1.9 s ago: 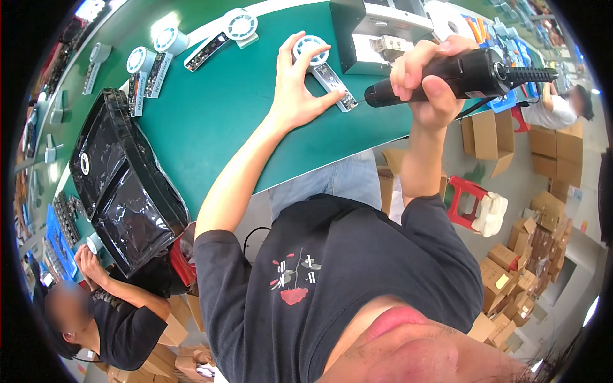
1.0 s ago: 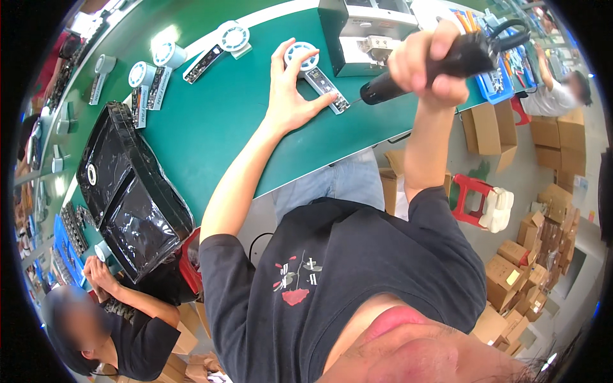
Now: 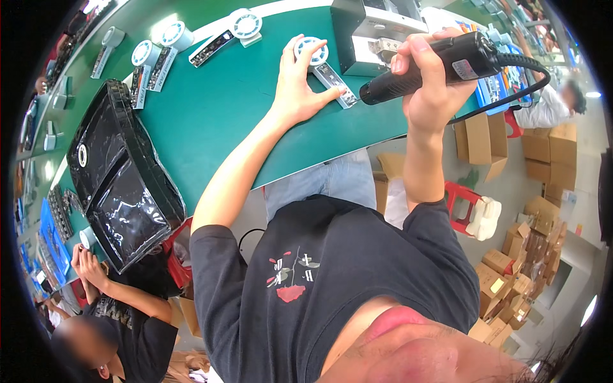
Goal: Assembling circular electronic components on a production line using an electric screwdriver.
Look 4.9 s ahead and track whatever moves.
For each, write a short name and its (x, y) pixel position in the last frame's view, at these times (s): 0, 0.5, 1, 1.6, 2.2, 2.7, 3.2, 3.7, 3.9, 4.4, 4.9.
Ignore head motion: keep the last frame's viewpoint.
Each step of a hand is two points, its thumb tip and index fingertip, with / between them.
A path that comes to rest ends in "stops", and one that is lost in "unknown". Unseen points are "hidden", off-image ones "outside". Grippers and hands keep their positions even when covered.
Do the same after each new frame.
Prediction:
black electric screwdriver: (431, 69) (429, 73) (451, 66) (444, 39) (395, 27) (400, 30) (456, 75) (422, 117) (420, 118) (419, 113) (466, 98)
light blue handheld fan: (323, 69) (323, 69) (323, 69) (341, 81) (338, 84) (341, 85) (342, 80) outside outside outside outside
light blue handheld fan: (229, 35) (229, 35) (229, 35) (229, 35) (229, 35) (229, 35) (229, 35) (229, 35) (229, 35) (225, 36) (312, 47)
left hand: (340, 90)/(325, 42) (340, 92)/(326, 43) (340, 91)/(324, 40) (344, 93)/(336, 45) (344, 93)/(338, 46) (344, 95)/(336, 47) (352, 99)/(349, 73) outside outside (244, 41)/(250, 15) (301, 31)/(284, 25)
right hand: (421, 43)/(439, 33) (412, 50)/(434, 39) (445, 41)/(463, 25) outside/(442, 1) outside (363, 40)/(378, 6) (457, 57)/(461, 33) (422, 91)/(420, 89) (420, 90)/(418, 90) (424, 84)/(417, 80) (473, 75)/(486, 65)

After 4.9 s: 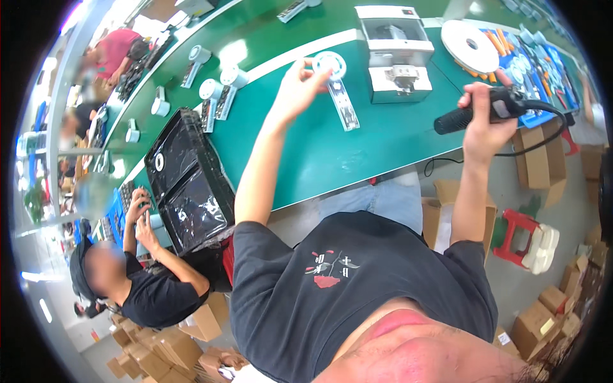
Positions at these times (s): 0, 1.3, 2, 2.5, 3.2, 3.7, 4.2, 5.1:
black electric screwdriver: (479, 111) (435, 42) (473, 117) (462, 135) (466, 135) (493, 78) (448, 46) (445, 49)
light blue handheld fan: (336, 84) (356, 106) (352, 108) (268, 16) (276, 19) stops
light blue handheld fan: (229, 90) (229, 90) (229, 90) (233, 89) (237, 88) (359, 116) stops
left hand: (331, 70)/(320, 64) (364, 117)/(339, 74) (375, 127)/(366, 113) (261, 36)/(268, 29) (242, 83)/(242, 66) (367, 109)/(343, 85) (367, 126)/(352, 81) (367, 125)/(353, 84)
right hand: (479, 85)/(495, 70) outside/(429, 9) (474, 91)/(469, 95) (464, 112)/(458, 116) (468, 108)/(461, 111) (487, 43)/(484, 45) (437, 2)/(438, 13) (427, 10)/(429, 19)

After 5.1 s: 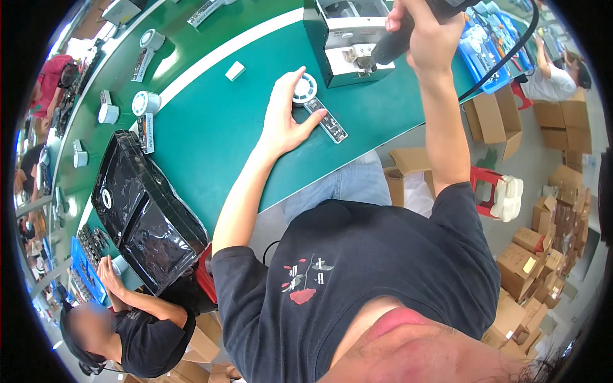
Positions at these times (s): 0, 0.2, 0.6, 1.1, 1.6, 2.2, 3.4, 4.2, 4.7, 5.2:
black electric screwdriver: (420, 26) (424, 21) (422, 20) (379, 33) (358, 36) (422, 19) (413, 102) (439, 66) (418, 36) (341, 47)
right hand: outside outside outside (343, 8)/(348, 11) (315, 17)/(327, 21) outside (384, 85)/(386, 74) (429, 44)/(424, 40) (403, 0)/(401, 5) (296, 31)/(305, 28)

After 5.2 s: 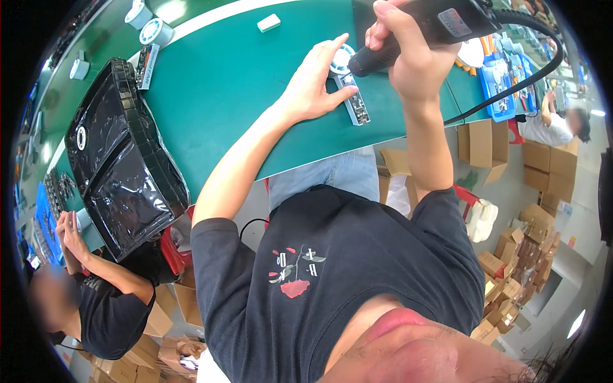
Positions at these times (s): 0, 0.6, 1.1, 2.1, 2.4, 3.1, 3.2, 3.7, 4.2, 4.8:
black electric screwdriver: (421, 34) (412, 31) (483, 35) (450, 117) (443, 125) (450, 110) (429, 105) (423, 105) (420, 106) (418, 107)
light blue handheld fan: (348, 81) (348, 81) (348, 81) (348, 81) (348, 81) (348, 81) (348, 81) (348, 81) (309, 40) (249, 15)
right hand: (384, 2)/(394, 3) (364, 25)/(372, 13) (488, 5)/(484, 9) (418, 96)/(430, 85) (408, 104)/(419, 100) (439, 97)/(431, 88) (424, 88)/(417, 85) (422, 83)/(412, 84) stops

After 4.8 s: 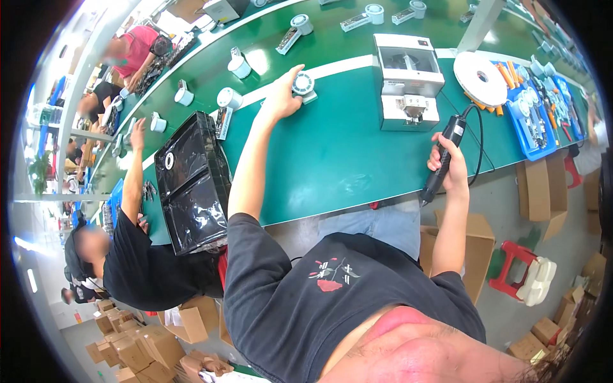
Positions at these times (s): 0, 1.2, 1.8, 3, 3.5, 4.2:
black electric screwdriver: (443, 159) (449, 159) (444, 159) (445, 161) (445, 160) (484, 134)
light blue handheld fan: (295, 33) (295, 33) (295, 33) (308, 21) (352, 134) (362, 140)
left hand: (299, 96)/(303, 68) (300, 96)/(302, 69) (266, 75)/(263, 64) (297, 38)/(289, 35) (349, 163)/(339, 156) (370, 185)/(371, 157)
right hand: (441, 136)/(435, 138) (448, 136)/(441, 138) (445, 137)/(437, 139) (445, 139)/(437, 141) (445, 140)/(437, 142) (489, 107)/(476, 106)

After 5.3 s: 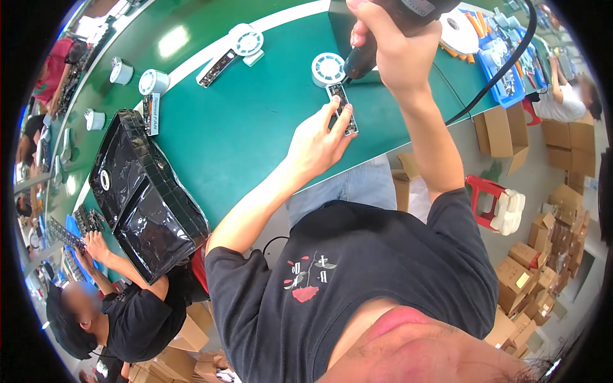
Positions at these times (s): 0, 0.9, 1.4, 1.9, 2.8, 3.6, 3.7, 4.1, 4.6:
black electric screwdriver: (393, 27) (468, 28) (462, 87) (440, 92) (468, 86) (439, 107) (431, 106) (423, 112) (471, 31)
right hand: outside/(364, 5) outside (449, 58)/(444, 56) (413, 71)/(414, 64) (451, 62)/(448, 55) (405, 82)/(410, 70) (393, 87)/(398, 73) (370, 104)/(384, 96) outside/(458, 0)

